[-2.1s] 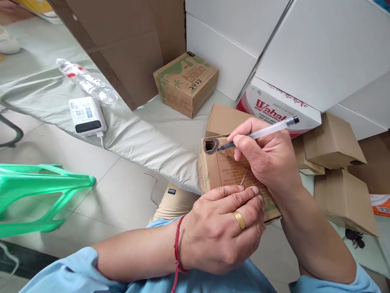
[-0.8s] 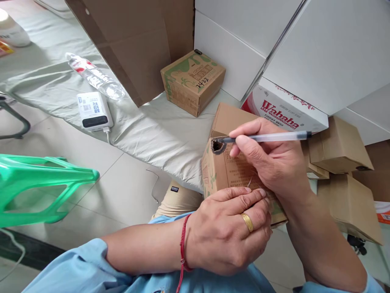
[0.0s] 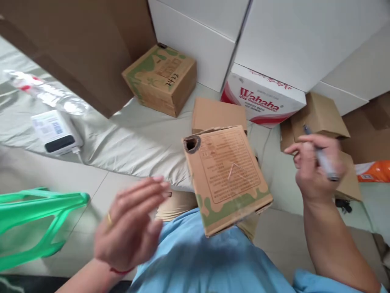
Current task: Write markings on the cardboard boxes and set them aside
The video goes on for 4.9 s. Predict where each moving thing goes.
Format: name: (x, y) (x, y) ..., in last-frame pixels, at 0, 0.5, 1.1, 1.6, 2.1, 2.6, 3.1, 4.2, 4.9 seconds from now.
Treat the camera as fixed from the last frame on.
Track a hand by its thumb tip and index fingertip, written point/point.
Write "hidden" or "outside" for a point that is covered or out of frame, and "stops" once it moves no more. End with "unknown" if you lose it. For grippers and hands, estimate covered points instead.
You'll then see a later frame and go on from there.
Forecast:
pen with black grip: (320, 155) (283, 181) (283, 185) stops
green-printed cardboard box: (227, 177) (227, 177) (227, 177) (227, 177) (223, 178) (258, 165) (259, 130) (264, 135) (269, 137)
small plain cardboard box: (218, 117) (218, 117) (216, 116) (212, 118) (286, 150) (289, 154) stops
black smartphone: hidden (259, 173) (259, 173) (259, 173) (259, 173) (259, 173) (259, 173) (251, 176) (280, 193)
left hand: (164, 217)/(172, 196) (166, 175)/(172, 171) (186, 183)/(182, 181) (181, 188)/(176, 183) (187, 187)/(183, 183) (227, 198)/(217, 152) unknown
right hand: (303, 145)/(296, 139) (284, 181)/(283, 170) (230, 135)/(231, 105) (219, 128)/(225, 113) (286, 166)/(297, 137) (284, 169)/(254, 149) (269, 147)/(272, 129) (247, 186)/(260, 183) (265, 205)/(284, 190)

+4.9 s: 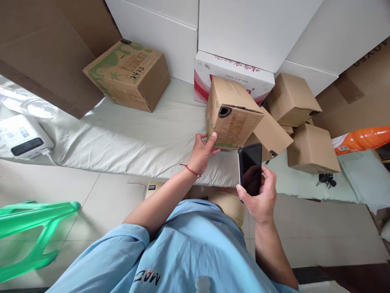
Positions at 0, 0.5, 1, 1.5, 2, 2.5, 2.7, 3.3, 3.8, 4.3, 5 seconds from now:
green-printed cardboard box: (233, 116) (233, 109) (232, 103) (224, 113) (222, 116) (167, 127) (114, 137) (87, 133) (84, 122) (88, 117) (88, 117)
small plain cardboard box: (270, 136) (270, 136) (270, 136) (270, 136) (270, 136) (270, 136) (270, 136) (270, 136) (270, 136) (270, 136) (235, 124)
black smartphone: (250, 168) (229, 138) (239, 147) (244, 171) (239, 169) stops
right hand: (238, 183)/(257, 167) (208, 153)/(241, 138) (216, 161)/(250, 148) (237, 181)/(251, 172) (249, 132)/(242, 130) (199, 159)/(195, 161) (156, 160)/(154, 162) (184, 167)/(186, 172) (228, 168)/(226, 170) (285, 160)/(280, 160) (273, 147)/(257, 140)

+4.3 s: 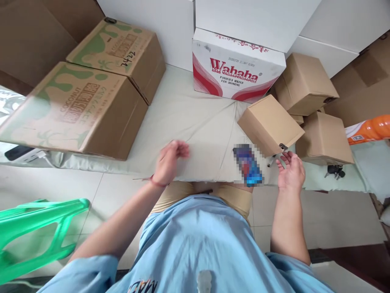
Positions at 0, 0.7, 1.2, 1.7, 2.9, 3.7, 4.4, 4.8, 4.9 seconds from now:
small plain cardboard box: (271, 125) (239, 117) (203, 135) (202, 136) (192, 143) (210, 134) (174, 132) (192, 136) (194, 143)
left hand: (180, 140)/(187, 148) (194, 145)/(201, 131) (167, 184)/(168, 160) (153, 164)/(162, 150) (124, 153)/(150, 159) (172, 173)/(173, 154) (155, 164)/(149, 157) (150, 159)/(148, 153) (150, 156)/(150, 153)
right hand: (295, 154)/(289, 154) (286, 142)/(265, 134) (230, 144)/(231, 140) (230, 149)/(232, 144) (226, 173)/(238, 146) (231, 157)/(235, 149) (202, 183)/(186, 166) (228, 169)/(234, 137) (233, 164)/(236, 137)

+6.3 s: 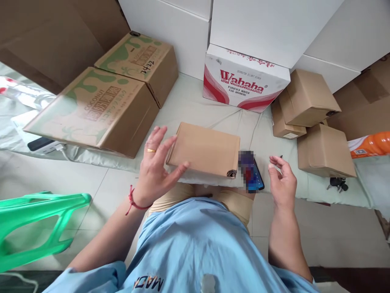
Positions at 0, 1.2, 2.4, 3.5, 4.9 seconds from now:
pen with black grip: (278, 162) (268, 171) (260, 167) (285, 172) (284, 170)
small plain cardboard box: (205, 151) (205, 151) (205, 151) (205, 151) (242, 103)
left hand: (190, 163)/(183, 139) (217, 173)/(226, 145) (216, 173)/(228, 148) (205, 174)/(221, 142) (231, 126)/(210, 106)
right hand: (269, 165)/(271, 157) (273, 166)/(267, 169) (247, 163)/(244, 167) (287, 176)/(285, 165) (247, 184)/(260, 169)

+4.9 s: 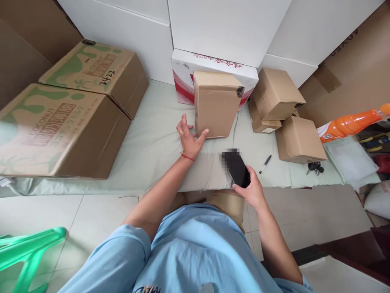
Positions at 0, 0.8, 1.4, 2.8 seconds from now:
small plain cardboard box: (216, 104) (215, 104) (212, 96) (214, 106)
black smartphone: (236, 168) (248, 126) (245, 117) (245, 161)
left hand: (210, 128)/(186, 111) (203, 120)/(190, 113) (218, 118)/(220, 106) (205, 120)/(191, 108)
right hand: (234, 183)/(245, 166) (232, 149)/(258, 127) (225, 140)/(260, 119) (239, 161)/(247, 151)

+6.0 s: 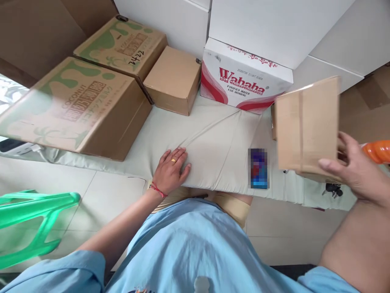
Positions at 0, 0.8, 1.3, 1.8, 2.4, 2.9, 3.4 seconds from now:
plain taped cardboard box: (308, 126) (225, 159) (226, 159) (211, 157) (212, 157) (225, 172) (207, 172)
left hand: (188, 165)/(189, 155) (187, 175)/(195, 158) (176, 174)/(191, 167) (175, 164)/(179, 164) (182, 172)/(176, 169) (170, 171)/(187, 165) (168, 166)/(174, 161)
right hand: (298, 164)/(319, 133) (249, 186)/(248, 176) (253, 181)/(251, 169) (230, 207)/(243, 178) (276, 191)/(252, 169) (281, 190)/(259, 169) (247, 199)/(249, 183)

